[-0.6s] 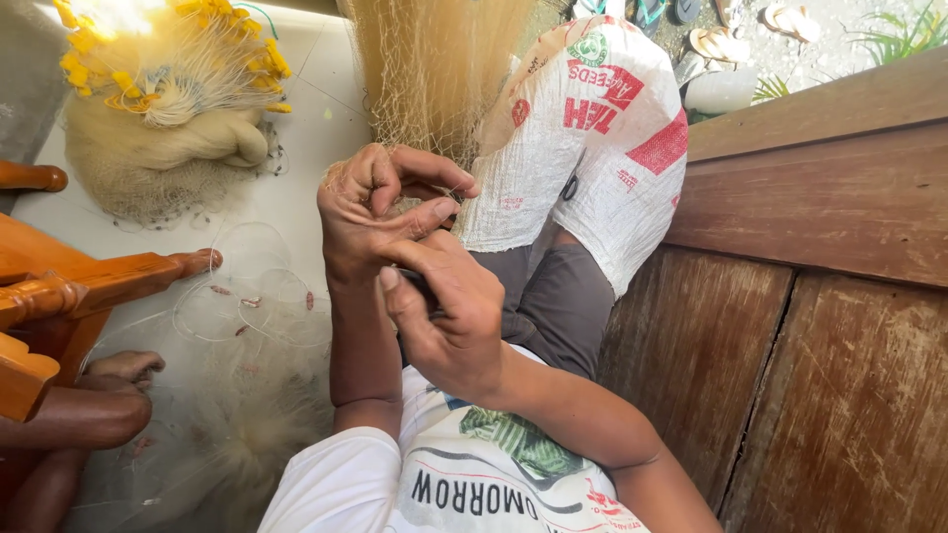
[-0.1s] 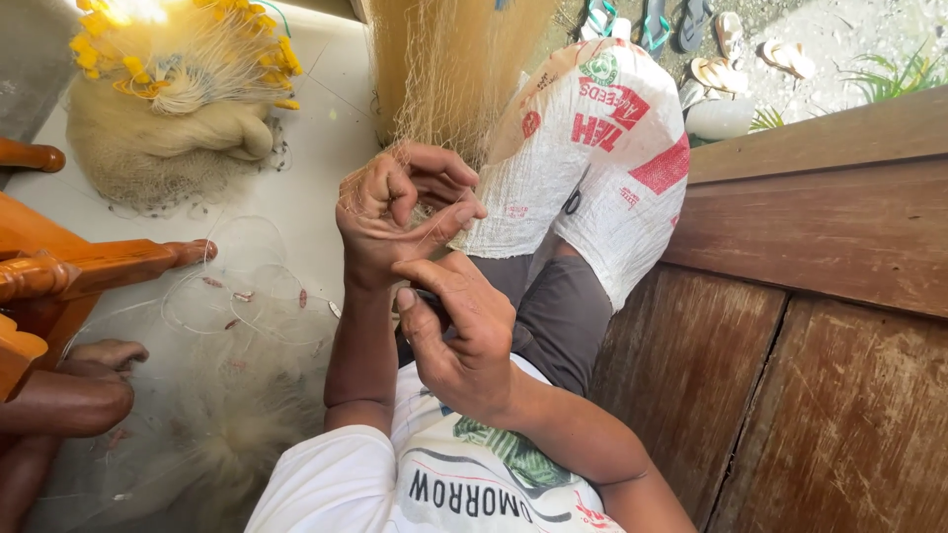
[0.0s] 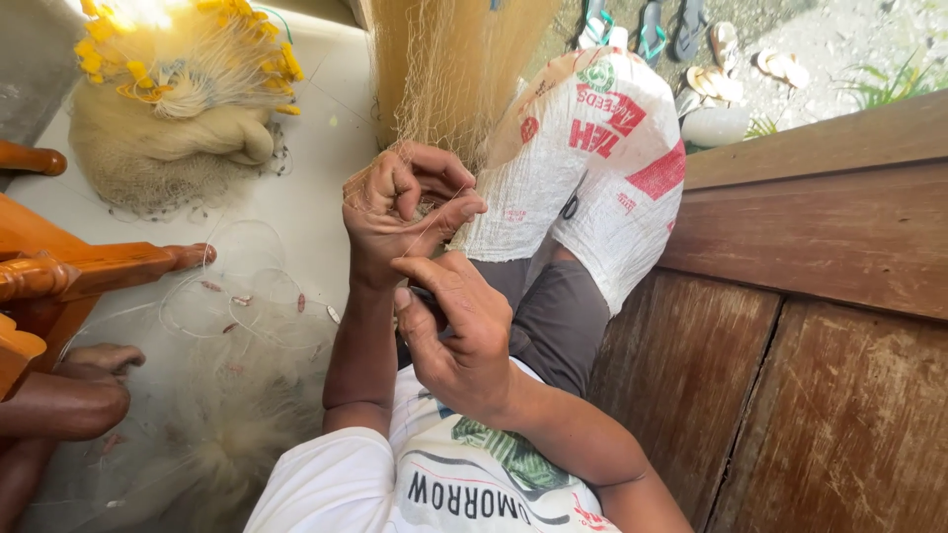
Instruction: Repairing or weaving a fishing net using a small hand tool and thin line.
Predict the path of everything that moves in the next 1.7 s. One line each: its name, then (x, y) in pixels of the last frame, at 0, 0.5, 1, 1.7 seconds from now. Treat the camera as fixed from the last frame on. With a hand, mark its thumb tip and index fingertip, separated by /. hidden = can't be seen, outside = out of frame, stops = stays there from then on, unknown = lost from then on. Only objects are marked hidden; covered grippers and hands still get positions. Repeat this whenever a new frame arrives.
golden fishing net: (449, 89) (425, 34) (412, 35) (393, 32)
small dark net tool: (430, 308) (529, 195) (479, 180) (467, 171)
left hand: (473, 200)/(408, 218) (401, 147)/(386, 192) (390, 145)/(374, 192) (395, 151)/(380, 203)
right hand: (406, 285)/(391, 264) (516, 217)/(497, 132) (460, 183)/(445, 178) (450, 170)/(438, 164)

